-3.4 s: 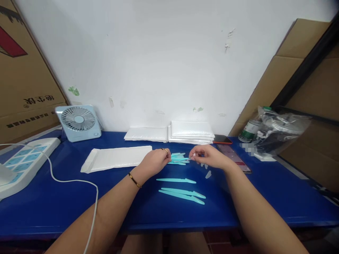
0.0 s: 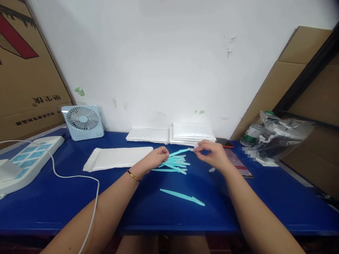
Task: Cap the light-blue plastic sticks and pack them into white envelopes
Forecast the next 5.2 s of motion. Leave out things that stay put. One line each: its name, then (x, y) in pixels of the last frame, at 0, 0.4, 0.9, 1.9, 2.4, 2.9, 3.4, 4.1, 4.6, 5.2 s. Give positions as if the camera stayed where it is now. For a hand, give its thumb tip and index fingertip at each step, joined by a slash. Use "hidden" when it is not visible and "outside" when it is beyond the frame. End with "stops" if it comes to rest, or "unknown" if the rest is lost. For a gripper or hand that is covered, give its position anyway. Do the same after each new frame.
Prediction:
white padded envelope: (118, 158) (118, 158) (118, 158) (118, 158) (118, 158) (118, 158) (118, 158) (118, 158) (118, 158) (134, 158)
bunch of light-blue plastic sticks: (174, 164) (174, 164) (174, 164) (174, 164) (174, 164) (177, 165) (180, 165) (182, 158) (201, 168) (216, 175)
light-blue plastic stick: (183, 196) (183, 196) (183, 196) (177, 156) (176, 159) hidden hidden hidden hidden hidden
light-blue plastic stick: (179, 152) (179, 152) (175, 158) hidden hidden hidden hidden hidden hidden hidden
small clear plastic cap: (212, 170) (212, 170) (212, 170) (194, 157) (185, 157) hidden hidden hidden hidden hidden
left hand: (168, 157)/(168, 158) (168, 156)/(167, 157) (172, 161)/(171, 159) (171, 158)/(170, 159) (175, 164)/(173, 159) (172, 171)/(170, 166) (170, 169)/(173, 163) (186, 166)/(181, 145) (178, 173)/(167, 140) (148, 175)/(155, 177)
right hand: (198, 153)/(196, 153) (197, 153)/(195, 153) (207, 166)/(204, 162) (195, 160)/(191, 157) (186, 163)/(184, 159) (184, 173)/(179, 166) (186, 169)/(182, 161) (184, 155)/(181, 144) (186, 151)/(186, 152) (201, 150)/(200, 152)

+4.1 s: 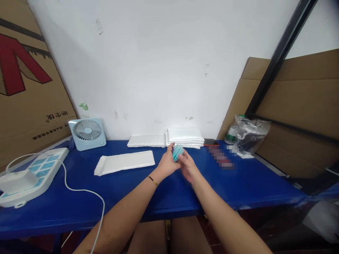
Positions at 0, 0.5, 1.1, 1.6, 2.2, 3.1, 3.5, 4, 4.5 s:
white padded envelope: (125, 162) (125, 162) (138, 160) (169, 181) (169, 174) (170, 162) (169, 163) (173, 166) (169, 175)
bunch of light-blue plastic sticks: (177, 152) (188, 154) (197, 158) (198, 158) (201, 156) (193, 143) (195, 150) hidden hidden
left hand: (181, 163)/(176, 146) (176, 169)/(164, 143) (152, 173)/(157, 174) (170, 187)/(162, 166) (172, 182)/(171, 157) (177, 166)/(175, 145) (177, 168)/(176, 147) (178, 173)/(183, 152) (177, 189)/(171, 162)
right hand: (179, 152)/(176, 145) (180, 150)/(181, 151) (191, 148)/(191, 150) (195, 148)/(196, 151) (200, 145)/(199, 151) (182, 143)/(181, 141) (201, 133)/(192, 138) (201, 146)/(195, 144) (200, 161)/(193, 159)

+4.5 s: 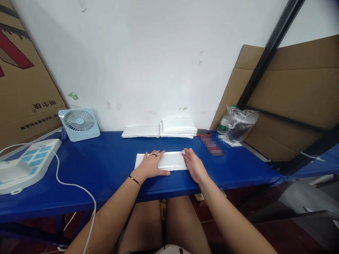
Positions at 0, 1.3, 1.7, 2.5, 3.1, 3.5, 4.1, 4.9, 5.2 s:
white padded envelope: (162, 162) (159, 171) (158, 164) (158, 163) (168, 124) (179, 123) stops
white padded envelope: (141, 129) (141, 129) (141, 129) (141, 129) (141, 129) (141, 129) (138, 129) (156, 151) (157, 144)
left hand: (169, 174)/(164, 151) (158, 209)/(158, 189) (154, 179)/(151, 182) (156, 186)/(156, 183) (141, 157)/(138, 145) unknown
right hand: (191, 148)/(185, 147) (171, 198)/(165, 187) (171, 176)/(174, 182) (163, 187)/(162, 182) (185, 120)/(185, 122) (192, 122)/(195, 123) (154, 133)/(154, 134) (181, 171)/(180, 149) (176, 171)/(176, 146)

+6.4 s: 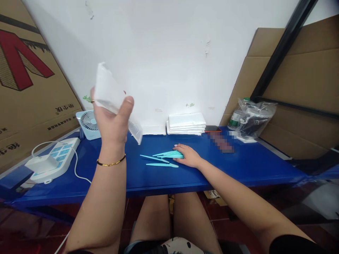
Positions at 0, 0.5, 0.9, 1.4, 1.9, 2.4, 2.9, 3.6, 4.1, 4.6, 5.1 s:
white padded envelope: (117, 100) (128, 147) (129, 144) stops
bunch of light-blue plastic sticks: (166, 157) (168, 156) (176, 155) (176, 155) (175, 146) stops
left hand: (132, 100)/(115, 87) (159, 148)/(152, 131) (176, 170)/(174, 149) (172, 164)/(170, 147) (173, 147)/(174, 148) (167, 140)/(166, 142) (170, 145)/(168, 145) (172, 145)/(169, 145) (168, 142)/(167, 142) (173, 146)/(171, 148) (168, 143)/(167, 143)
right hand: (175, 160)/(172, 149) (178, 159)/(175, 145) (185, 169)/(181, 147) (183, 171)/(180, 147) (179, 147)/(176, 144) (183, 138)/(182, 139) (182, 143)/(182, 142) (184, 145)/(185, 143) (189, 140)/(190, 140) (184, 145)/(185, 145) (188, 140)/(189, 140)

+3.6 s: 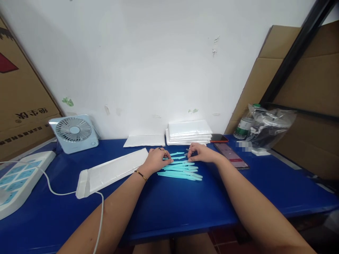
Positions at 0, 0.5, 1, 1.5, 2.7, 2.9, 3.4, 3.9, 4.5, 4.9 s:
left hand: (173, 160)/(170, 159) (168, 156)/(167, 155) (175, 162)/(172, 164) (169, 157)/(167, 157) (171, 152)/(170, 155) (170, 152)/(169, 156) (169, 156)/(168, 153) (174, 158)/(171, 161) (176, 166)/(173, 163) (174, 166)/(170, 167)
right hand: (189, 160)/(189, 158) (194, 153)/(195, 153) (189, 160)/(189, 160) (192, 154)/(194, 153) (185, 152)/(184, 150) (189, 151)/(189, 150) (192, 158)/(193, 156) (190, 159)/(191, 158) (197, 168)/(196, 165) (194, 167)/(194, 166)

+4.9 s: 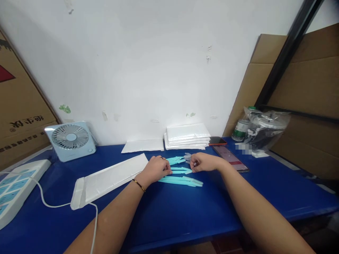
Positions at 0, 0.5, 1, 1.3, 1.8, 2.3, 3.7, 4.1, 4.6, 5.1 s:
bunch of light-blue plastic sticks: (179, 176) (179, 176) (179, 176) (179, 176) (179, 176) (179, 176) (179, 176) (179, 176) (179, 176) (177, 168)
left hand: (173, 172)/(169, 173) (176, 174)/(171, 173) (171, 166)/(168, 165) (177, 178)/(173, 176) (176, 171)/(171, 169) (171, 169)/(168, 168) (167, 155)/(166, 159) (167, 156)/(167, 160) (171, 159)/(172, 156) (185, 185)/(176, 163)
right hand: (194, 172)/(193, 171) (192, 170)/(192, 169) (193, 165)/(195, 165) (198, 183)/(196, 179) (194, 168)/(194, 165) (194, 164)/(195, 163) (189, 150)/(186, 147) (188, 152)/(186, 150) (184, 157)/(183, 157) (185, 152)/(185, 153)

